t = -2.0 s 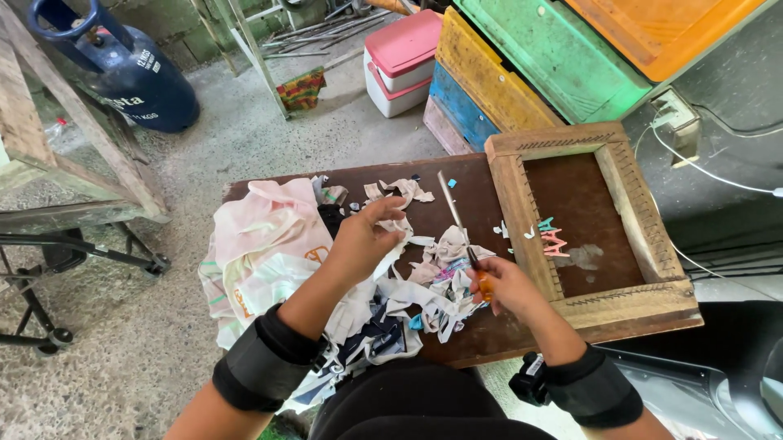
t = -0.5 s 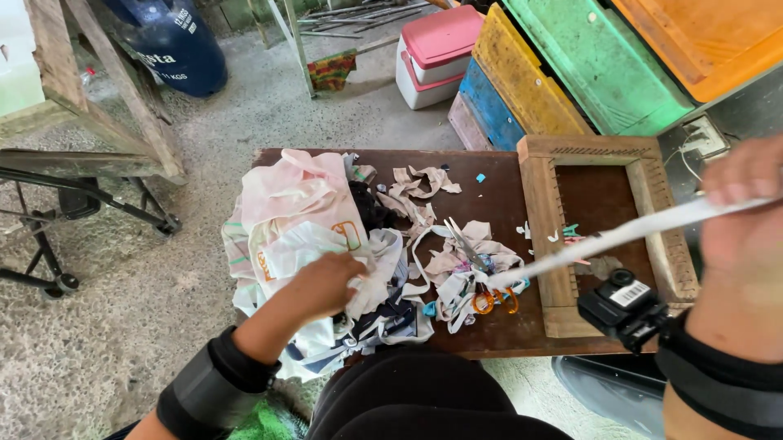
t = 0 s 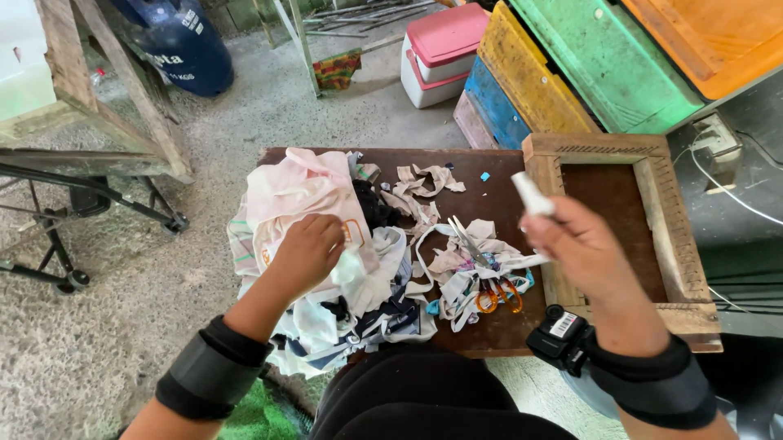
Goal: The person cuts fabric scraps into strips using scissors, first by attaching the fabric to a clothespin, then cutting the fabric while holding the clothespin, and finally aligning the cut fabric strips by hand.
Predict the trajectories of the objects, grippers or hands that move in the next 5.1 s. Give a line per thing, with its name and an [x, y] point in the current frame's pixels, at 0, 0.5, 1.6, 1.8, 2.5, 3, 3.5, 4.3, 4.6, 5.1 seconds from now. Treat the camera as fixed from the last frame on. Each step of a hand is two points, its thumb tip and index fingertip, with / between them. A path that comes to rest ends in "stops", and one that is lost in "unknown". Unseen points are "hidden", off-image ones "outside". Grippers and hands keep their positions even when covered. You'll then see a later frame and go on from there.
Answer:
long white and navy fabric strip: [533, 214] [428, 248] [424, 274] [432, 260] [463, 221] [445, 260] [427, 242] [462, 201] [483, 195] [490, 222]
left hand: [341, 250]/[338, 243] [427, 254]/[421, 221] [407, 283]/[411, 276] [439, 278]/[449, 251] [290, 242]/[312, 242] [407, 294]/[420, 281] [393, 265]/[400, 253] [366, 255]/[373, 237] [345, 258]/[346, 255] [420, 256]/[423, 249]
right hand: [537, 225]/[527, 225] [440, 274]/[432, 266] [449, 301]/[439, 293] [457, 290]/[445, 279] [615, 212]/[608, 210] [483, 275]/[471, 264] [483, 252]/[471, 245] [548, 184]/[546, 175] [598, 171]/[594, 169] [543, 210]/[542, 199]

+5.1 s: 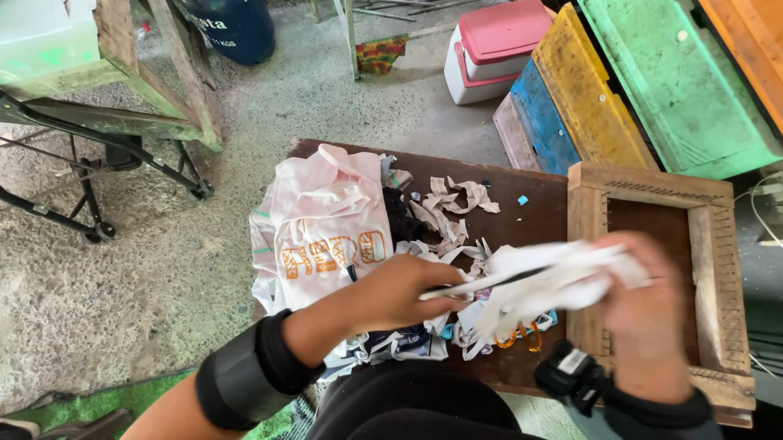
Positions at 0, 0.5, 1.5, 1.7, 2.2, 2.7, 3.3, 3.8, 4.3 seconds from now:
long white and navy fabric strip: [538, 279] [470, 276] [482, 284] [443, 310] [470, 282] [399, 202] [443, 297] [433, 268] [503, 278]
left hand: [455, 308]/[459, 298] [424, 353]/[411, 348] [323, 284]/[324, 282] [444, 361]/[433, 316] [484, 318]/[488, 301] [273, 197]/[295, 155] [463, 350]/[462, 310] [307, 254]/[298, 260] [305, 257]/[310, 254]
right hand: [600, 271]/[601, 259] [513, 281]/[508, 253] [614, 282]/[605, 282] [505, 319]/[497, 300] [482, 323]/[470, 297] [530, 328]/[528, 323] [499, 329]/[487, 308] [597, 301]/[592, 284] [743, 400]/[737, 345]

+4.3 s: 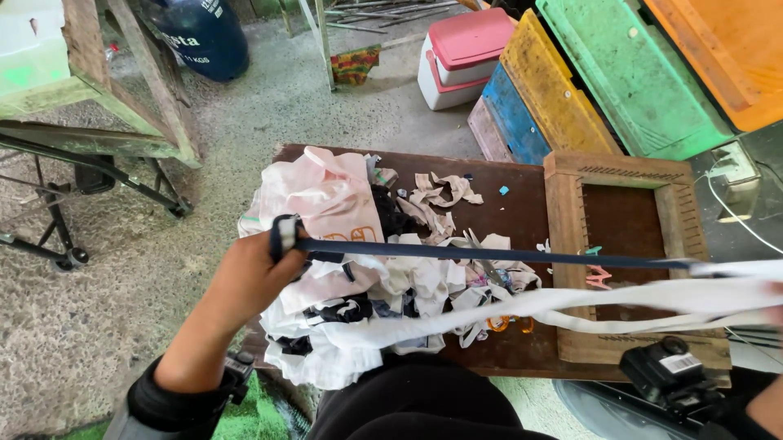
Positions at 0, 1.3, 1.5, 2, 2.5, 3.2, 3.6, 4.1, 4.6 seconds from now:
orange-handled scissors: [495, 281] [495, 281] [495, 281] [495, 281] [495, 281] [495, 281] [524, 284] [664, 262] [639, 275]
long white and navy fabric strip: [489, 257] [450, 264] [448, 299] [433, 289] [440, 286] [416, 297] [519, 332] [617, 335] [566, 349]
bunch of white and turquoise fabric scraps: [487, 284] [487, 284] [487, 284] [487, 284] [487, 284] [487, 284] [503, 296] [500, 287] [690, 269]
left hand: [298, 252]/[302, 249] [350, 295]/[377, 279] [381, 329]/[400, 309] [385, 340]/[388, 326] [419, 325]/[437, 308] [388, 348]/[379, 329] [456, 329]/[477, 318] [461, 284]/[478, 286] [547, 290]/[575, 275]
right hand: [710, 348]/[701, 299] [548, 283]/[535, 265] [522, 308]/[509, 293] [489, 310]/[477, 290] [480, 327]/[474, 312] [496, 340]/[488, 318] [502, 322]/[501, 313] [619, 322]/[615, 305] [547, 323]/[544, 311]

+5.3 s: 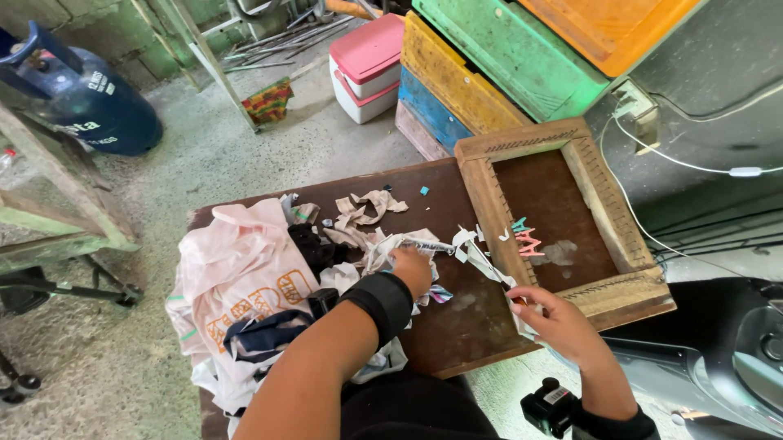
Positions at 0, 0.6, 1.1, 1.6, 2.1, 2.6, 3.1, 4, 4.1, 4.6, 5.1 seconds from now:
orange-handled scissors: [495, 271] [497, 274] [462, 282] [463, 273] [462, 271] [427, 239] [445, 248] [487, 268] [484, 264] [471, 226] [445, 228]
long white and navy fabric strip: [524, 315] [511, 325] [481, 330] [487, 326] [476, 318] [452, 287] [471, 282] [524, 266] [525, 270] [465, 309] [448, 314]
bunch of white and turquoise fabric scraps: [410, 263] [422, 264] [382, 281] [385, 290] [383, 300] [395, 308] [483, 261] [406, 228] stops
left hand: [423, 283]/[422, 266] [396, 294]/[421, 282] [362, 312]/[391, 289] [371, 321]/[395, 294] [366, 326]/[392, 302] [371, 339]/[396, 313] [462, 303]/[487, 275] [496, 311]/[490, 298] [485, 307]/[486, 296] [486, 242]/[477, 235] [486, 273]/[468, 272]
right hand: [512, 309]/[506, 299] [496, 318]/[497, 310] [469, 317]/[476, 290] [469, 308]/[472, 288] [459, 296]/[466, 276] [430, 262]/[437, 247] [473, 274]/[469, 257] [541, 253]/[535, 241] [544, 258]/[539, 247] [476, 355]/[476, 351] [485, 327]/[478, 318]

